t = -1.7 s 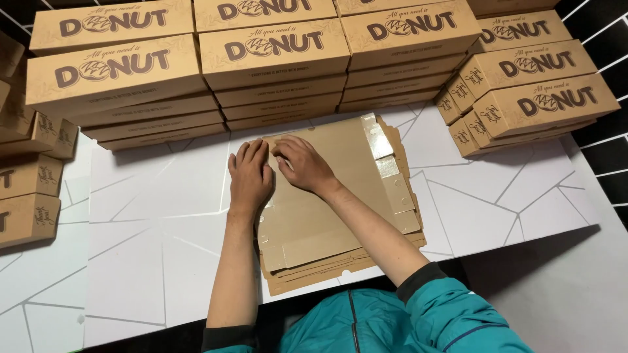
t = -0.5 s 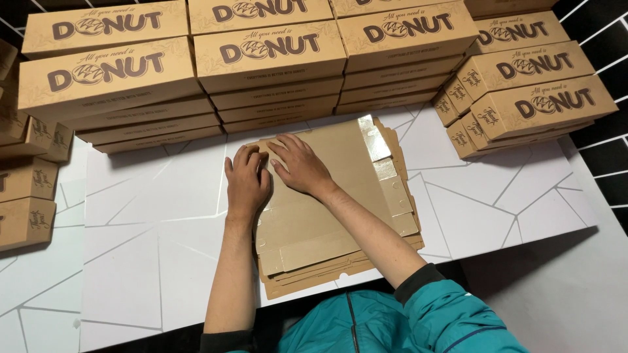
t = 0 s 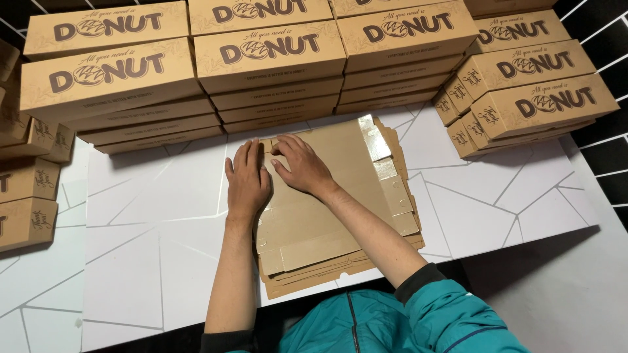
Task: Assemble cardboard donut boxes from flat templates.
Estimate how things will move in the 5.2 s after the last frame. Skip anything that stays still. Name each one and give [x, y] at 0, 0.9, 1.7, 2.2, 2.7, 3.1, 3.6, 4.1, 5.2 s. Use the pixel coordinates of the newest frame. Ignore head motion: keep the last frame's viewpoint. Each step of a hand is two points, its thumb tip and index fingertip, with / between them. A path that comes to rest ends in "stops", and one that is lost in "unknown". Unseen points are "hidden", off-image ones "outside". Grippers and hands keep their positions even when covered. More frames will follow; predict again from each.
left hand: [263, 171]/[260, 143] [262, 170]/[268, 155] [261, 168]/[261, 146] [261, 169]/[264, 148] [253, 174]/[241, 164] [277, 182]/[279, 172] [266, 184]/[270, 175] [264, 183]/[262, 161] [263, 185]/[268, 166]
right hand: [274, 163]/[272, 149] [272, 161]/[270, 143] [273, 162]/[271, 148] [273, 160]/[274, 145] [281, 162]/[272, 155] [290, 160]/[278, 146] [281, 172]/[271, 159] [277, 176]/[282, 181] [277, 180]/[285, 187]

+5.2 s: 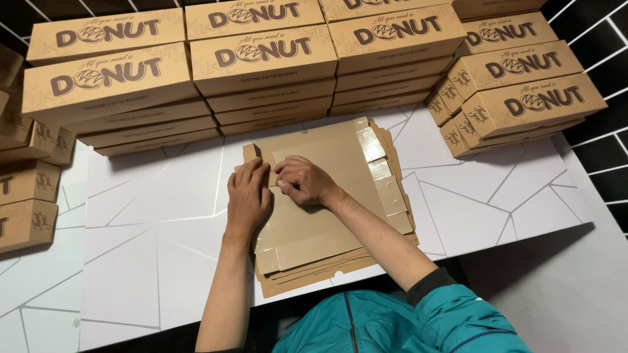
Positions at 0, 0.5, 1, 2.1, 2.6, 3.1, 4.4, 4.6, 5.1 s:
left hand: [263, 188]/[268, 170] [265, 190]/[269, 184] [264, 189]/[262, 160] [250, 185]/[235, 177] [260, 206]/[257, 205] [278, 213]/[272, 201] [276, 215]/[272, 209] [276, 214]/[272, 202] [276, 214]/[272, 209]
right hand: [276, 183]/[284, 189] [278, 174]/[269, 163] [277, 177]/[277, 183] [279, 173]/[280, 170] [286, 193]/[278, 172] [290, 212]/[280, 212] [286, 203]/[278, 200] [287, 209]/[285, 212] [283, 203]/[276, 199]

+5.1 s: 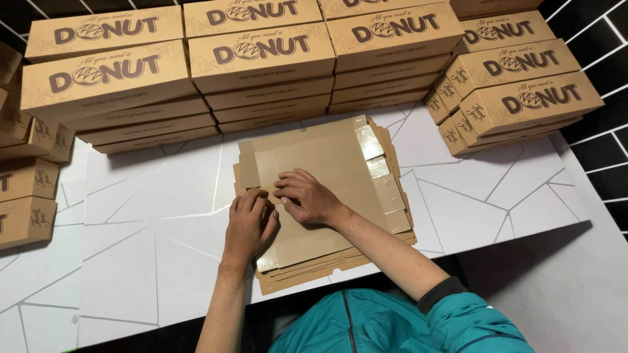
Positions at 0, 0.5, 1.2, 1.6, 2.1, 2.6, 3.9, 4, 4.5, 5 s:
flat cardboard donut box template: [323, 192] [323, 192] [322, 192] [323, 192] [322, 191] [319, 187] [310, 186] stops
left hand: [276, 211]/[272, 206] [276, 210]/[272, 198] [276, 211]/[271, 196] [277, 212]/[273, 210] [272, 214]/[274, 200] [238, 223]/[235, 211] [266, 248]/[269, 217] [265, 246]/[268, 216] [264, 244]/[271, 212] [268, 245]/[273, 214]
right hand: [283, 201]/[276, 196] [285, 207]/[281, 207] [283, 202]/[277, 200] [283, 198]/[279, 198] [298, 177]/[291, 187] [286, 191]/[277, 187] [296, 234]/[267, 223] [300, 247]/[272, 241] [302, 251]/[278, 241] [300, 243]/[280, 236]

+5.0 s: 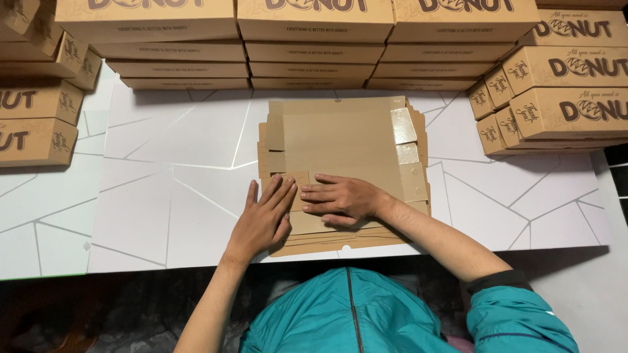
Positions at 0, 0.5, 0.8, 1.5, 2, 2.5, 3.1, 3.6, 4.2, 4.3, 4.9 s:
left hand: [287, 216]/[298, 186] [287, 219]/[300, 190] [289, 216]/[296, 186] [294, 219]/[303, 196] [293, 221]/[298, 200] [265, 236]/[279, 205] [300, 216]/[297, 211] [298, 228]/[300, 222] [300, 237]/[297, 232] [300, 235]/[298, 229] [301, 231]/[302, 221]
right hand: [324, 220]/[303, 209] [321, 216]/[302, 201] [324, 222]/[303, 207] [321, 210]/[302, 192] [321, 187]/[310, 170] [319, 195]/[313, 183] [322, 207]/[304, 188] [321, 240]/[305, 219] [321, 227]/[308, 217] [321, 233]/[308, 223] [323, 239]/[307, 228]

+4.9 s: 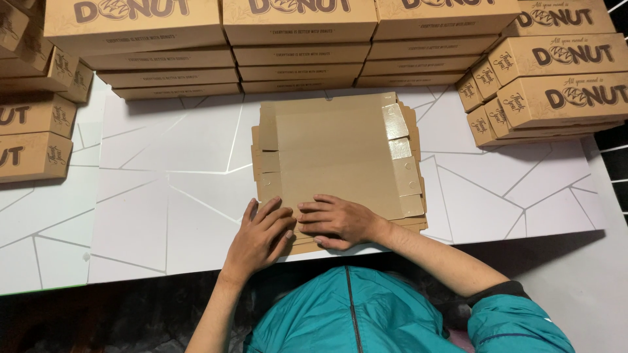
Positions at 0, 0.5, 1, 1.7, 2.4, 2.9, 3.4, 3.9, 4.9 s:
left hand: [293, 233]/[295, 223] [292, 235]/[293, 225] [295, 241]/[296, 230] [292, 235]/[292, 224] [291, 232]/[289, 222] [303, 238]/[290, 199] [277, 222]/[280, 219] [329, 164]/[315, 131] [333, 147]/[339, 135]
right hand: [316, 240]/[300, 230] [316, 242]/[302, 231] [312, 231]/[300, 219] [315, 244]/[302, 231] [313, 240]/[300, 230] [313, 215]/[303, 200] [335, 186]/[320, 186] [346, 179]/[331, 165] [388, 118]/[386, 102]

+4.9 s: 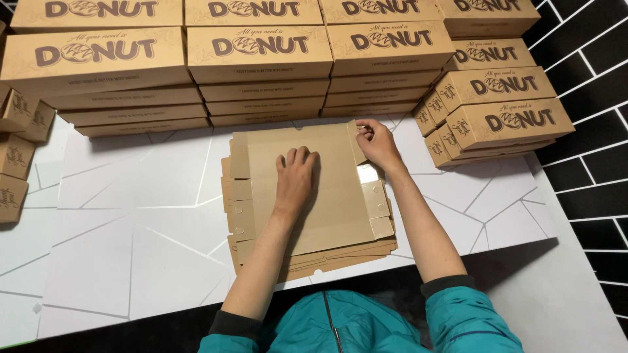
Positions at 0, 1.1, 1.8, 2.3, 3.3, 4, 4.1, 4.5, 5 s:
left hand: [310, 168]/[315, 157] [344, 161]/[337, 125] [346, 145]/[353, 125] [347, 144]/[354, 130] [350, 138]/[351, 132] [349, 147]/[349, 143] [344, 157]/[347, 150] [241, 148]/[221, 132] [248, 157]/[248, 138]
right hand: [359, 140]/[356, 125] [359, 136]/[353, 124] [364, 138]/[360, 130] [359, 133]/[355, 133] [352, 138]/[350, 135] [351, 140]/[355, 130] [353, 139]/[355, 128] [350, 144]/[356, 117] [263, 155]/[259, 125]

